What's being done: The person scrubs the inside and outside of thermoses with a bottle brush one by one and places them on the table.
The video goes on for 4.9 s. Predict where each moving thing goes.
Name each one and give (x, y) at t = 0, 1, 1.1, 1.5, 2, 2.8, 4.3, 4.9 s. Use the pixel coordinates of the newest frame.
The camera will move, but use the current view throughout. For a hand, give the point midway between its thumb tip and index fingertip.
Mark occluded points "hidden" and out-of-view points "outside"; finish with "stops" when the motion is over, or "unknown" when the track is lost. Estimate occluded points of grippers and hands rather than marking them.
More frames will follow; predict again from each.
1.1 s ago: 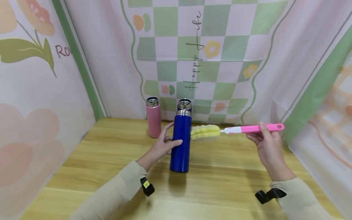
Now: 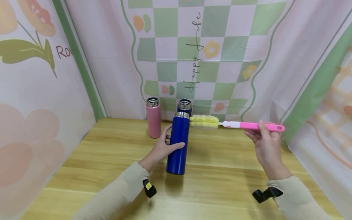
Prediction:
blue thermos: (178, 144) (176, 135) (175, 134) (174, 132) (172, 134) (176, 138) (179, 141) (179, 139)
bottle brush with pink handle and yellow sponge: (236, 125) (230, 138) (229, 140) (228, 146) (226, 145) (227, 138) (235, 124) (232, 128)
left hand: (185, 132) (177, 123) (177, 122) (175, 120) (177, 123) (180, 126) (182, 129) (183, 126)
right hand: (266, 123) (259, 132) (258, 134) (257, 137) (254, 137) (256, 130) (265, 121) (262, 124)

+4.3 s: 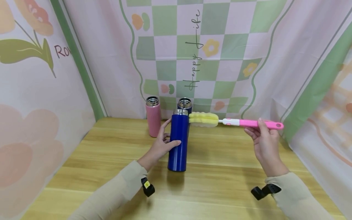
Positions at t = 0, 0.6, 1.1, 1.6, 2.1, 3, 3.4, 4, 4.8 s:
blue thermos: (179, 141) (179, 139) (177, 135) (174, 130) (174, 129) (174, 127) (173, 128) (175, 128) (179, 132)
bottle brush with pink handle and yellow sponge: (235, 122) (233, 126) (231, 138) (232, 149) (228, 152) (219, 151) (224, 150) (214, 152) (224, 153)
left hand: (182, 128) (183, 126) (181, 122) (176, 119) (175, 117) (173, 116) (172, 117) (174, 117) (180, 120)
right hand: (266, 119) (263, 123) (260, 132) (260, 140) (256, 144) (247, 142) (253, 141) (242, 141) (252, 143)

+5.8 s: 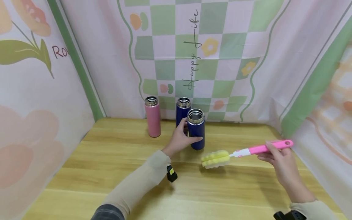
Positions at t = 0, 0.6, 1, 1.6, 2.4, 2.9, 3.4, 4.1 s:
blue thermos: (196, 130) (208, 121) stops
bottle brush with pink handle and yellow sponge: (245, 152) (250, 150) (254, 148) (254, 146) (256, 141) (249, 143) (241, 155) (239, 162)
left hand: (205, 126) (215, 119) (214, 118) (214, 116) (212, 125) (211, 137) (199, 140) (177, 145)
right hand: (272, 144) (278, 143) (281, 143) (283, 142) (279, 141) (263, 152) (252, 170) (251, 184)

